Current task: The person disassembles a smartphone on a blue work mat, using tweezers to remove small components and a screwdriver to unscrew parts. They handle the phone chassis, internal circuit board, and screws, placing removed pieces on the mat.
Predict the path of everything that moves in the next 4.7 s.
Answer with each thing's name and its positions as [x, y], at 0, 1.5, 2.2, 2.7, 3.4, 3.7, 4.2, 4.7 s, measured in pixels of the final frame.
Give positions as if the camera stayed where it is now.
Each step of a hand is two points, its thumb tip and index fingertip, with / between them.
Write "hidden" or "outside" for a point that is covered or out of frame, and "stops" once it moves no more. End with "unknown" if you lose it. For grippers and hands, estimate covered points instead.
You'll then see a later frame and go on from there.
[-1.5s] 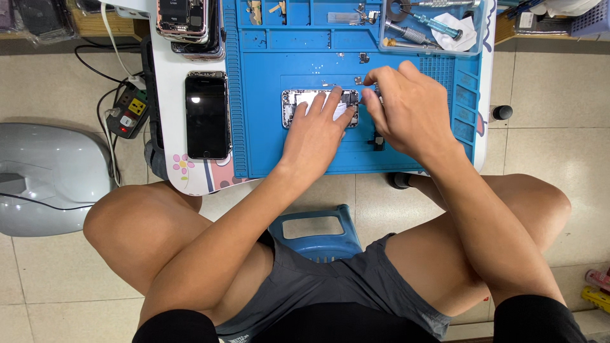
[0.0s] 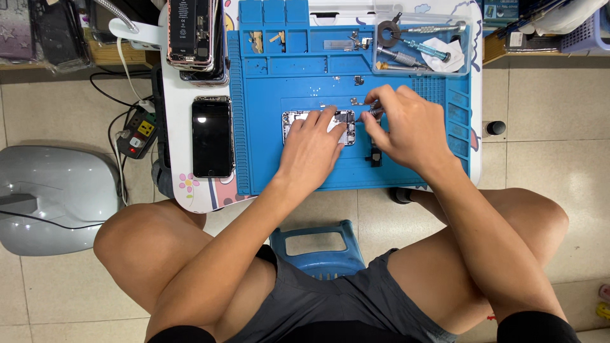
silver precision screwdriver: [376, 111] [378, 110] [427, 111] [416, 120] [413, 120] stops
left hand: [339, 144]/[343, 127] [341, 126]/[342, 124] [323, 159]/[330, 171] [322, 161]/[327, 173] [347, 156]/[341, 159] [348, 161]/[343, 160] [339, 156]/[341, 163] [340, 158]/[343, 164]
right hand: [366, 112]/[370, 102] [372, 106]/[376, 98] [422, 103]/[431, 101] [406, 117]/[415, 110] [404, 117]/[413, 109] stops

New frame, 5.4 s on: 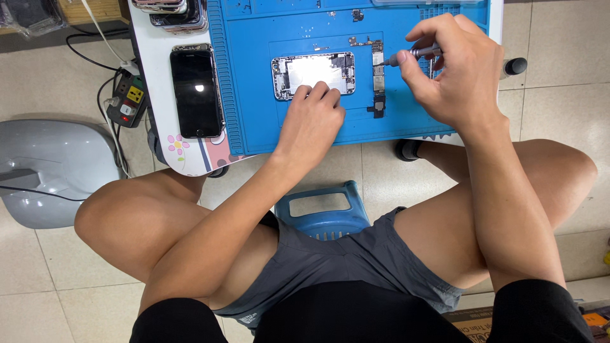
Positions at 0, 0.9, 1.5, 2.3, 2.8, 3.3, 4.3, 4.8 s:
silver precision screwdriver: [415, 54] [406, 58] [400, 62] [385, 69] stops
right hand: [404, 52]/[412, 41] [396, 56]/[405, 44] [390, 60]/[397, 47] [375, 68]/[380, 55] [372, 72]/[378, 54] stops

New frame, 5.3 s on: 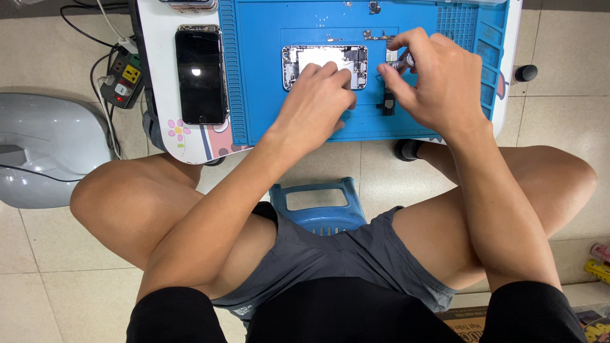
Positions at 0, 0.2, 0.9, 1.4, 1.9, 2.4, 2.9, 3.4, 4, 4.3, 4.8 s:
silver precision screwdriver: [399, 64] [401, 63] [392, 63] [390, 59] [382, 54] [385, 54] [376, 59] [381, 55] [386, 50] [387, 50] [392, 55]
left hand: [339, 124]/[346, 108] [357, 108]/[357, 71] [359, 109]/[354, 67] [356, 108]/[356, 72] [354, 105]/[358, 71] [356, 107]/[356, 73] [353, 108]/[355, 73] [352, 110]/[355, 74] [350, 110]/[354, 75] [347, 107]/[353, 74] [344, 104]/[354, 75]
right hand: [385, 66]/[395, 48] [389, 61]/[399, 53] [375, 61]/[391, 57] [374, 55]/[389, 55] [375, 49]/[384, 51] [376, 51]/[379, 46] [377, 50]/[378, 50] [385, 48]/[384, 50] [380, 51]/[381, 39] [381, 53]/[381, 34] [390, 55]/[387, 37]

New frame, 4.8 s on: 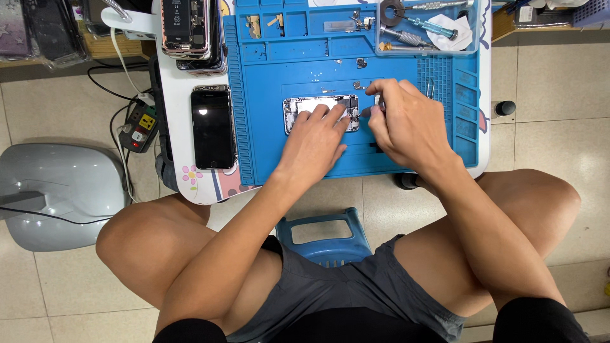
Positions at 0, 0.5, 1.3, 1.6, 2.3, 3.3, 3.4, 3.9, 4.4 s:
silver precision screwdriver: [378, 106] [385, 107] [386, 105] [376, 110] [377, 107] [380, 106] [383, 105] [436, 22] [431, 29]
right hand: [376, 106]/[372, 91] [374, 108]/[382, 91] [373, 108]/[382, 87] [371, 111]/[374, 101] [373, 118]/[374, 104] [370, 112]/[377, 99] [370, 110]/[379, 97] [429, 24]/[436, 13] [439, 27]/[435, 23]

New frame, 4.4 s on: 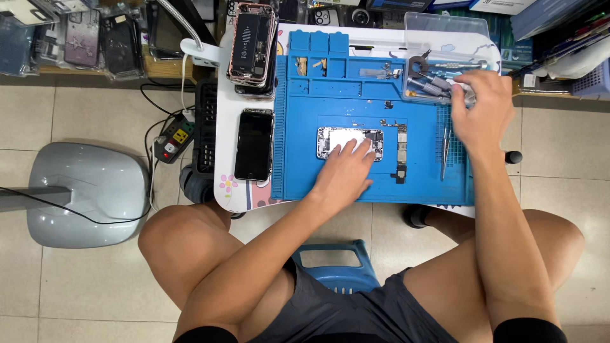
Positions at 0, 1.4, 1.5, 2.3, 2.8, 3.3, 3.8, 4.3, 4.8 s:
metal tweezers: [445, 152] [478, 134] [459, 138] [405, 146] [401, 149] [398, 150] [394, 153] [394, 148] [396, 141]
left hand: [369, 183]/[371, 153] [378, 178]/[379, 148] [376, 179]/[379, 148] [359, 171]/[374, 149] stops
right hand: [458, 84]/[454, 81] [424, 145]/[428, 145] [412, 148]/[418, 148] [392, 152]/[394, 154] [390, 153]/[392, 154] [390, 153]/[391, 154] [388, 155]/[387, 155] [391, 153]/[388, 152] [394, 152]/[392, 148]

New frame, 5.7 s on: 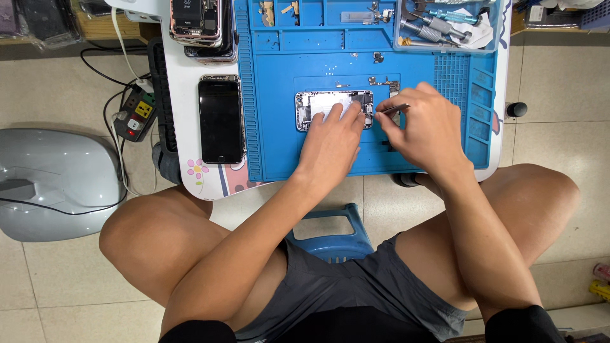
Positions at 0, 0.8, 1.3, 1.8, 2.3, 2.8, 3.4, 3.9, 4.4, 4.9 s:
metal tweezers: [392, 110] [391, 107] [390, 118] [396, 122] [380, 170] [379, 173] [381, 166] [379, 166] [411, 157] [454, 103]
left hand: [354, 149]/[362, 118] [355, 149]/[361, 117] [357, 146]/[361, 116] [354, 147]/[361, 118] [339, 131]/[356, 118] [336, 126]/[354, 121] [336, 126]/[353, 123] [336, 126]/[353, 123] [339, 126]/[355, 121] [349, 128]/[360, 111]
right hand: [380, 114]/[382, 113] [379, 112]/[382, 110] [383, 118]/[382, 116] [386, 118]/[383, 119] [363, 161]/[357, 160] [363, 163]/[358, 165] [364, 159]/[359, 160] [363, 160]/[358, 159] [380, 147]/[383, 146] [453, 97]/[450, 82]

